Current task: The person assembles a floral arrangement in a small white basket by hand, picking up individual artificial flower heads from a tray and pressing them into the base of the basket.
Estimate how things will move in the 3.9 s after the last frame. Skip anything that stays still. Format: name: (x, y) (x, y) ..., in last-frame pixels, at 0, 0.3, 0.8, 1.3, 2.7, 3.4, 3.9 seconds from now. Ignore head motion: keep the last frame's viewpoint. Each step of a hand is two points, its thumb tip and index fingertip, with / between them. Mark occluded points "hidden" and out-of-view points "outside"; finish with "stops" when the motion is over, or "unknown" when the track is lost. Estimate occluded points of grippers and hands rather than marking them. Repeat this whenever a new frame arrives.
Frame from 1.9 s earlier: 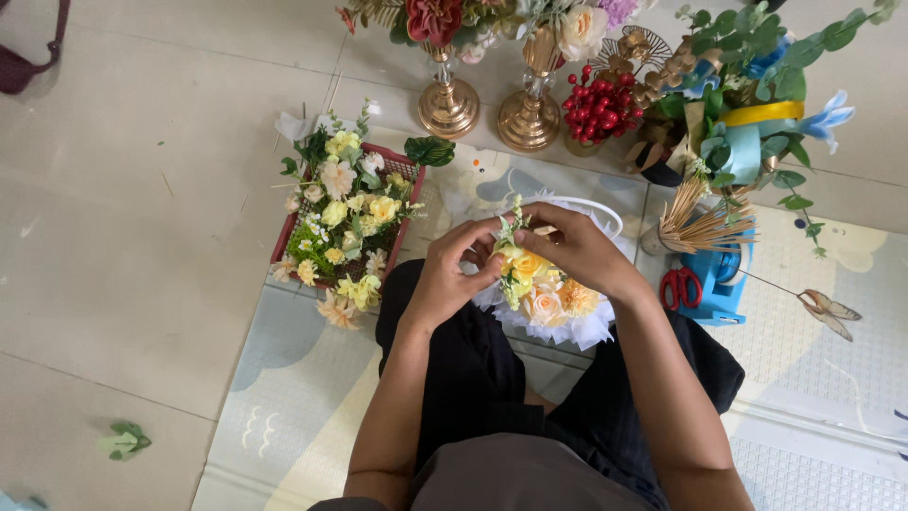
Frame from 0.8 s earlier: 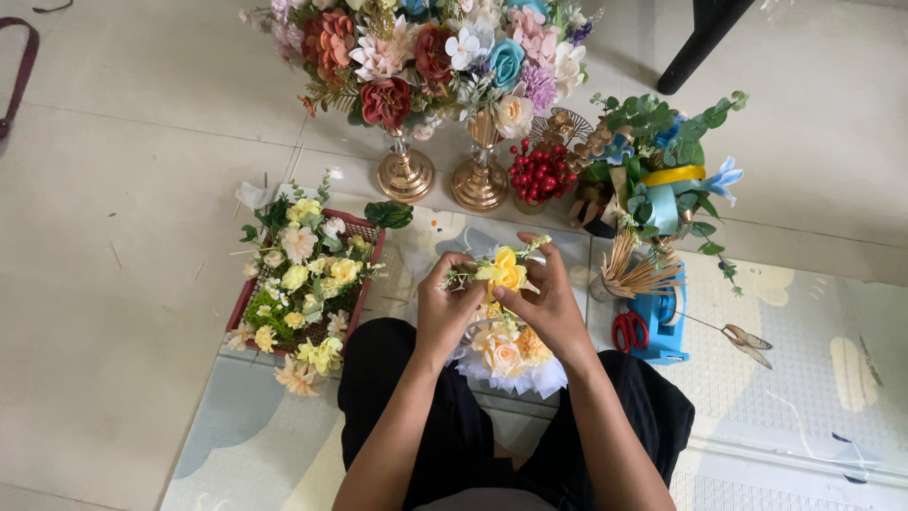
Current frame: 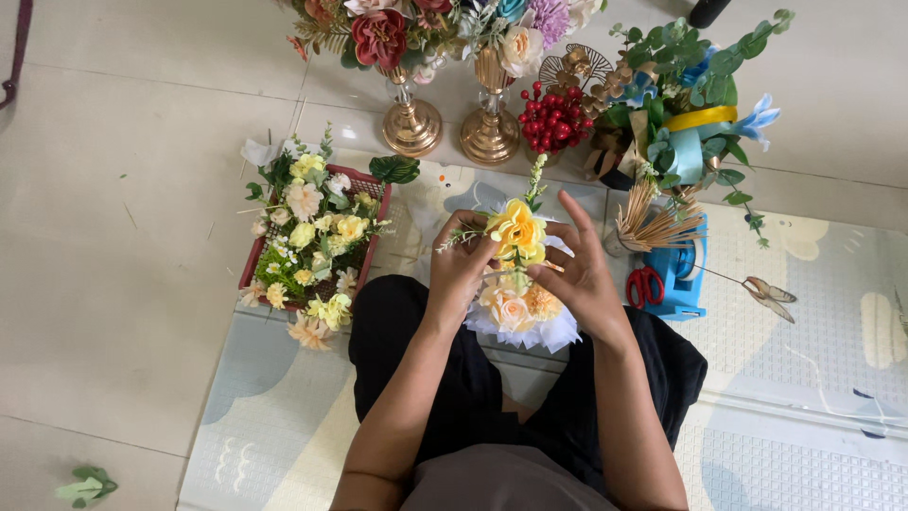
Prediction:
yellow rose sprig: (518, 231) (523, 237) (524, 244) (543, 252) (707, 345) (539, 284) (452, 246)
left hand: (503, 234)/(490, 226) (502, 245)/(494, 231) (505, 245)/(492, 236) (520, 254)/(508, 240) (470, 294)/(472, 281) (513, 309)/(516, 294) (459, 274)/(456, 269)
right hand: (532, 272)/(568, 195) (521, 279)/(558, 199) (525, 278)/(549, 216) (535, 257)/(536, 231) (649, 325)/(629, 310) (532, 300)/(546, 289) (566, 275)/(564, 265)

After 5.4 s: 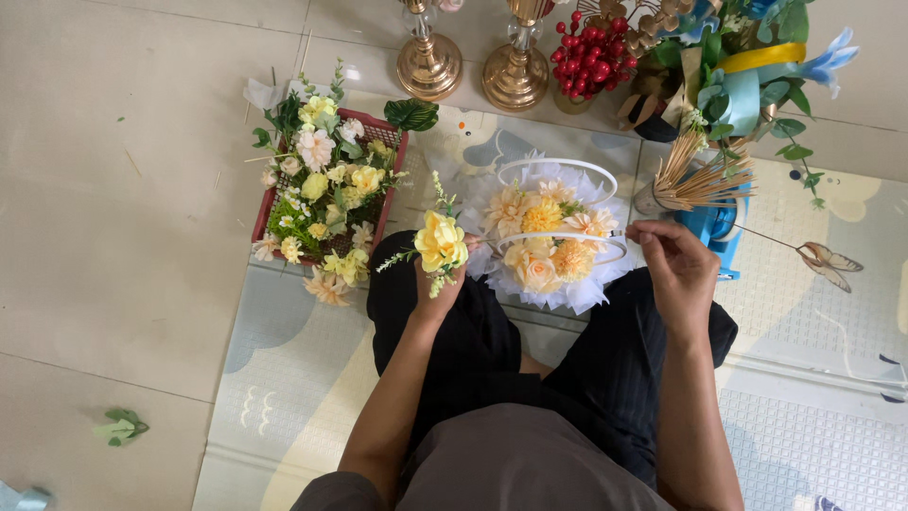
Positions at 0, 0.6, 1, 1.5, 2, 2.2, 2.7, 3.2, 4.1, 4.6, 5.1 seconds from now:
yellow rose sprig: (440, 243) (526, 226) (598, 216) (589, 217) (591, 215) (608, 210) (622, 204) (540, 194) (473, 227) (485, 235) (504, 228)
left hand: (482, 249)/(480, 244) (519, 236)/(516, 231) (491, 261)/(500, 262) (484, 246)/(500, 242) (490, 244)/(483, 224) (491, 228)/(482, 232) (469, 238)/(469, 234) (521, 226)/(517, 203) (484, 248)/(473, 246) (489, 250)/(486, 234) (496, 245)/(487, 240)
right hand: (641, 233)/(639, 225) (526, 239)/(545, 241) (573, 234)/(592, 235) (561, 236)/(582, 229) (566, 235)/(583, 228) (573, 232)/(586, 222) (589, 228)/(593, 225) (530, 212)/(543, 205) (614, 218)/(606, 210) (648, 237)/(639, 229) (640, 244)/(630, 237)

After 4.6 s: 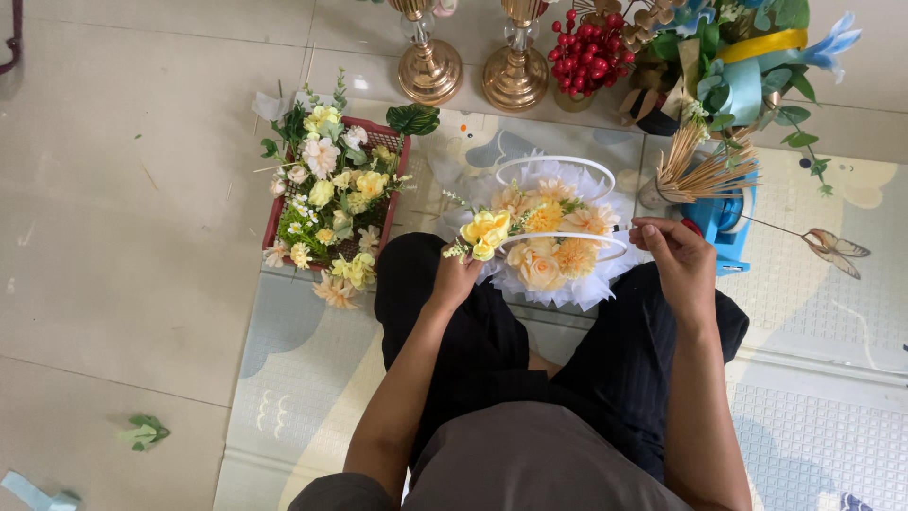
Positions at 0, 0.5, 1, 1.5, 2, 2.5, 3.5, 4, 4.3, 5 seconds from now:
yellow rose sprig: (485, 233) (504, 226) (492, 233) (468, 232) (493, 219) (499, 221) (512, 236) (511, 239) (504, 234) (501, 234)
left hand: (490, 248)/(486, 232) (497, 243)/(488, 238) (493, 246)/(480, 247) (496, 241)/(479, 244) (499, 243)/(485, 248) (505, 246)/(493, 242) (504, 250)/(497, 249) (507, 248)/(501, 244) (502, 244)/(495, 228) (500, 249)/(496, 240)
right hand: (646, 228)/(636, 220) (638, 235)/(628, 229) (636, 241)/(625, 237) (646, 244)/(633, 240) (642, 241)/(632, 236) (644, 245)/(632, 240) (642, 248)/(632, 245) (668, 246)/(656, 241) (625, 264)/(626, 255) (568, 279)/(586, 269)

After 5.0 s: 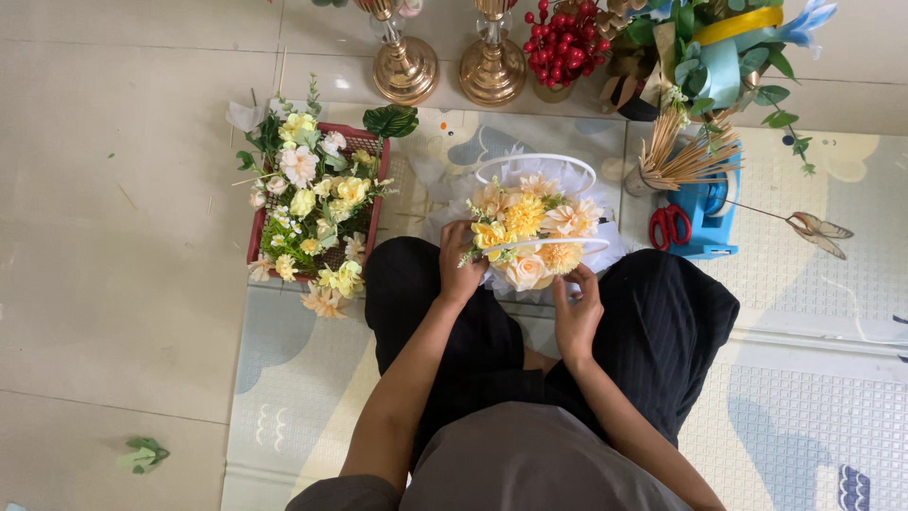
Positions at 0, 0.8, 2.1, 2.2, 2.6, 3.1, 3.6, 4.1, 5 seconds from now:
peach pompom flower: (560, 254) (571, 259) (546, 239) stops
left hand: (488, 251)/(483, 241) (493, 249)/(484, 242) (494, 249)/(486, 240) (493, 246)/(485, 240) (499, 244)/(491, 242) (498, 246)/(495, 235) (456, 232)/(463, 228) (499, 217)/(483, 188) (484, 181)/(472, 200)
right hand: (557, 278)/(574, 267) (570, 263)/(572, 259) (552, 260)/(554, 261) (553, 258)/(555, 258) (554, 258)/(556, 258) (551, 257)/(555, 259) (642, 241)/(631, 231) (593, 219)/(572, 238) (578, 221)/(580, 224)

